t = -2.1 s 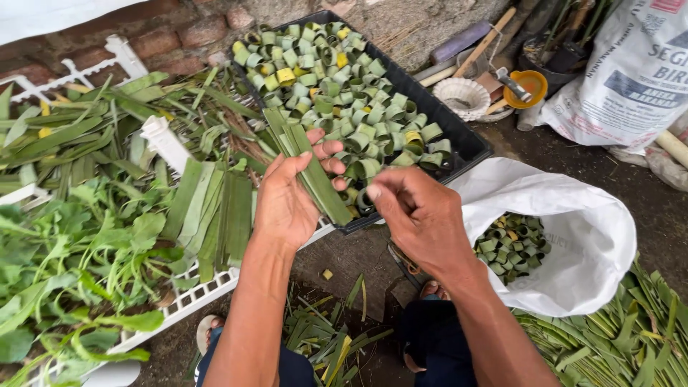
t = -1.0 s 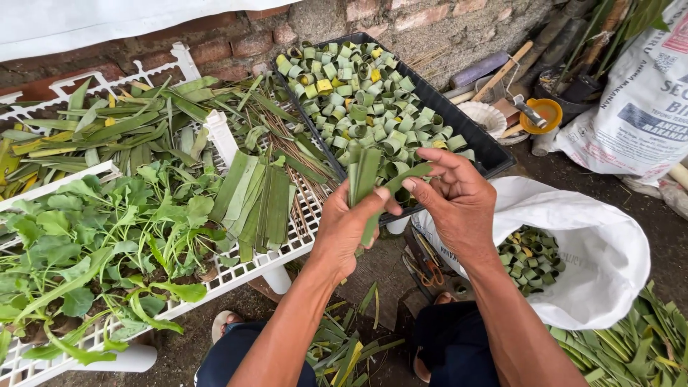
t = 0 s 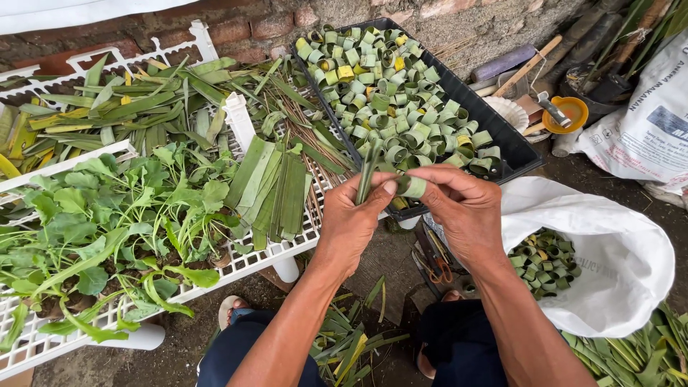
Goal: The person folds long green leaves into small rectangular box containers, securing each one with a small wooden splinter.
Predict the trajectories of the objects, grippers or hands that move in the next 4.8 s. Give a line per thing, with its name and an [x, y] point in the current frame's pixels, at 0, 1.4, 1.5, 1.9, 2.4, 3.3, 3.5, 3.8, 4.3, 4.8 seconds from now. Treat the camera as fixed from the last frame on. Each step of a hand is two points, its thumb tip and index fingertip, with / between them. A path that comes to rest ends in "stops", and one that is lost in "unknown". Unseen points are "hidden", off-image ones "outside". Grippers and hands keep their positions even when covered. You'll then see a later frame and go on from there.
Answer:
bunch of green leaf strips: [367, 174] [368, 177] [368, 178] [366, 175] [347, 164] [375, 177] [384, 181] [396, 187] [353, 187] [361, 193]
green leaf strip: [410, 186] [400, 196] [398, 196] [394, 194] [381, 177] [392, 194] [392, 199] [396, 201] [399, 192] [403, 206]
left hand: [390, 185]/[394, 179] [402, 195]/[392, 184] [401, 195]/[391, 190] [396, 197]/[390, 194] [381, 178]/[377, 174] [384, 185]/[385, 177] [387, 186]/[395, 180] [386, 187]/[395, 184] [393, 196]/[388, 190] [399, 211]/[394, 204]
right hand: [412, 184]/[415, 171] [404, 189]/[404, 180] [404, 190]/[403, 181] [404, 190]/[402, 179] [405, 196]/[400, 177] [403, 195]/[398, 181] [402, 196]/[395, 180] [406, 195]/[398, 187] [418, 197]/[403, 191] [420, 207]/[409, 206]

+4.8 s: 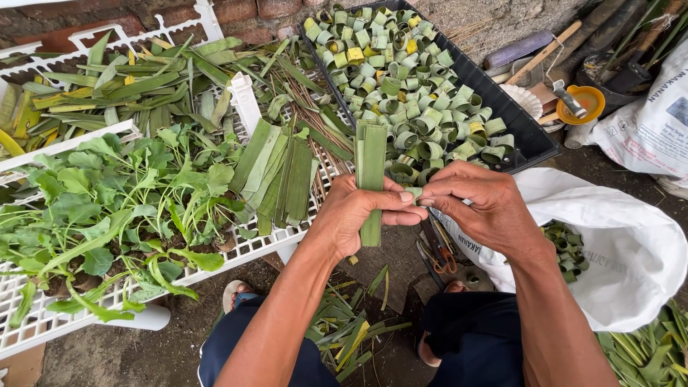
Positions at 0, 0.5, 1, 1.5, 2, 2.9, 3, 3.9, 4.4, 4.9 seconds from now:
bunch of green leaf strips: [370, 181] [370, 179] [380, 144] [399, 158] [394, 170] [389, 176] [384, 176] [403, 156] [398, 159] [396, 165]
green leaf strip: [414, 195] [411, 184] [419, 158] hidden hidden hidden hidden hidden hidden hidden
green leaf strip: hidden hidden hidden hidden [422, 164] [410, 180] [405, 157] [440, 166] [429, 169] [426, 171]
left hand: [409, 200]/[404, 193] [407, 189]/[403, 185] [415, 164]/[417, 159] [425, 144]/[420, 128] [420, 175]/[419, 173] [417, 176]/[416, 172] [412, 169]/[408, 164] [432, 184]/[429, 175] [408, 168]/[398, 126] [411, 172]/[420, 143]
right hand: [431, 196]/[420, 195] [424, 194]/[415, 189] [446, 166]/[435, 160] [486, 146]/[477, 139] [456, 148]/[465, 119] [430, 157]/[442, 151] [430, 153]/[442, 151] [437, 159]/[441, 146] [429, 164]/[439, 143] [429, 166]/[434, 154]

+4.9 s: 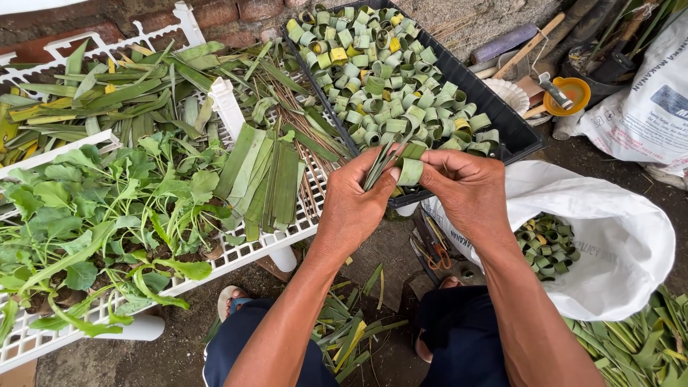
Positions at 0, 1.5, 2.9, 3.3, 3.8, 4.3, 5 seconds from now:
bunch of green leaf strips: [380, 166] [352, 163] [375, 162] [369, 164] [407, 196] [316, 160] [311, 168]
green leaf strip: [410, 170] [391, 177] [389, 174] [388, 175] [388, 160] [355, 157] [345, 180]
left hand: [395, 172]/[402, 143] [390, 168]/[383, 174] [381, 164]/[386, 147] [375, 163]/[377, 144] [368, 186]/[397, 165] [349, 172]/[351, 156] [329, 191]/[335, 189]
right hand: [413, 165]/[418, 153] [407, 173]/[399, 160] [399, 169]/[401, 156] [395, 167]/[397, 157] [391, 182]/[396, 169] [369, 168]/[370, 169] [367, 183]/[361, 173]

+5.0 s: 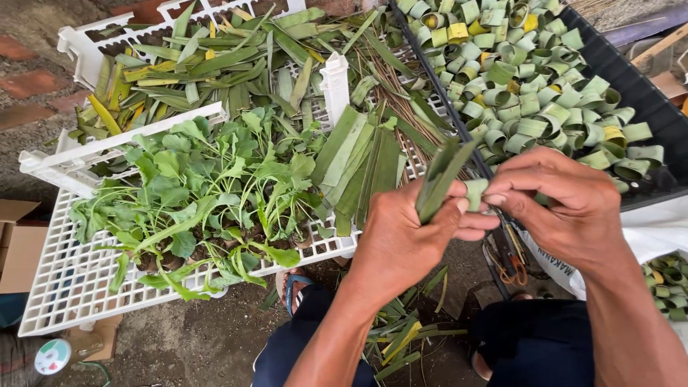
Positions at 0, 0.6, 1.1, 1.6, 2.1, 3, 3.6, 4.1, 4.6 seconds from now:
bunch of green leaf strips: [444, 177] [533, 205] [528, 156] [468, 146] [455, 177] [477, 183] [469, 160] [497, 176] [501, 184]
green leaf strip: [476, 195] [514, 178] hidden hidden hidden hidden hidden hidden hidden
green leaf strip: hidden hidden hidden hidden [486, 150] [524, 195] [524, 167] [521, 186] [518, 195]
left hand: [462, 207]/[470, 206] [500, 210]/[512, 181] [557, 162]/[549, 159] [486, 142]/[494, 121] [490, 171]/[490, 160] [524, 186]/[517, 165] [505, 169]/[495, 136] [497, 186]/[522, 175] [501, 192]/[525, 168]
right hand: [494, 199]/[493, 188] [525, 211]/[531, 187] [663, 153]/[663, 149] [643, 161]/[623, 151] [592, 151]/[578, 138] [556, 153]/[568, 138] [537, 169]/[541, 152] [528, 182]/[535, 156] [525, 193]/[525, 185]

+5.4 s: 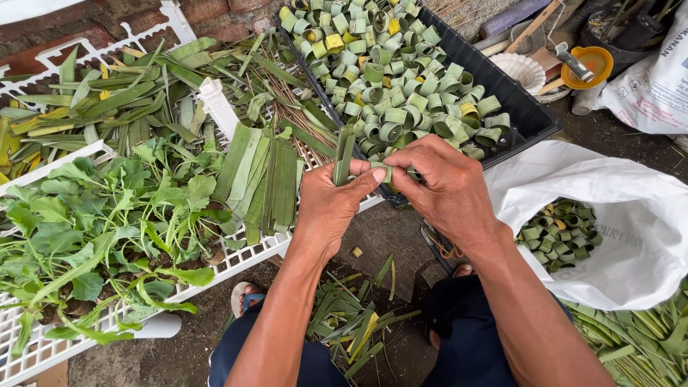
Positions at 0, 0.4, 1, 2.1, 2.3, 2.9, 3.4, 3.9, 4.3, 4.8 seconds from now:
bunch of green leaf strips: [344, 156] [313, 151] [335, 159] [334, 172] [336, 173] [358, 172] [333, 153] [370, 135] [350, 169] [363, 168]
green leaf strip: [381, 171] [359, 156] [369, 157] [380, 166] [380, 168] [379, 162] [374, 157] hidden hidden hidden
left hand: [382, 171]/[375, 172] [362, 154]/[354, 148] [367, 163]/[360, 151] [369, 176]/[373, 167] [368, 178]/[373, 170] [372, 175]/[378, 164] [366, 162]/[373, 157] [393, 146]/[389, 118] [366, 147]/[372, 135] [395, 176]/[395, 175]
right hand: [390, 165]/[386, 166] [400, 163]/[381, 140] [388, 176]/[387, 154] [402, 165]/[392, 161] [396, 167]/[389, 165] [388, 171]/[383, 165] [393, 161]/[389, 157] [439, 122]/[437, 119] [447, 128]/[438, 125] [414, 139]/[420, 111]

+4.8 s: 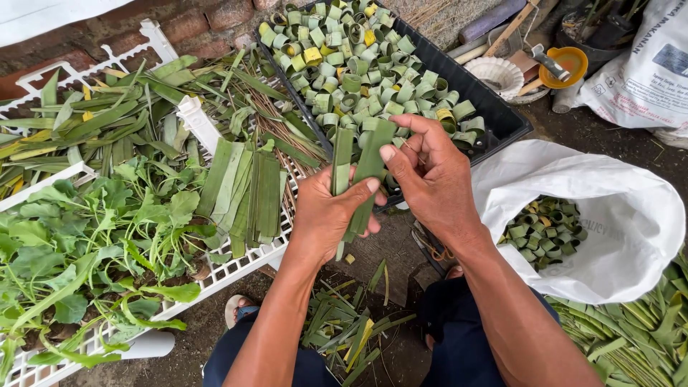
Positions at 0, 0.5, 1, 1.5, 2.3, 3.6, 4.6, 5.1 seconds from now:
bunch of green leaf strips: [342, 177] [328, 183] [323, 178] [349, 188] [324, 159] [318, 168] [316, 158] [307, 158]
green leaf strip: [371, 172] [352, 176] [347, 170] [376, 196] [362, 179] [361, 174] [355, 160] [351, 162]
left hand: [374, 183]/[374, 182] [343, 159]/[353, 162] [335, 164]/[345, 161] [382, 198]/[380, 194] [345, 171]/[340, 153] [361, 178]/[355, 175] [352, 167]/[340, 155] [347, 166]/[337, 156]
right hand: [390, 147]/[394, 119] [381, 151]/[386, 137] [380, 151]/[382, 144] [383, 151]/[381, 147] [368, 178]/[370, 170] [382, 169]/[369, 159] [379, 165]/[373, 154] [381, 162]/[377, 158]

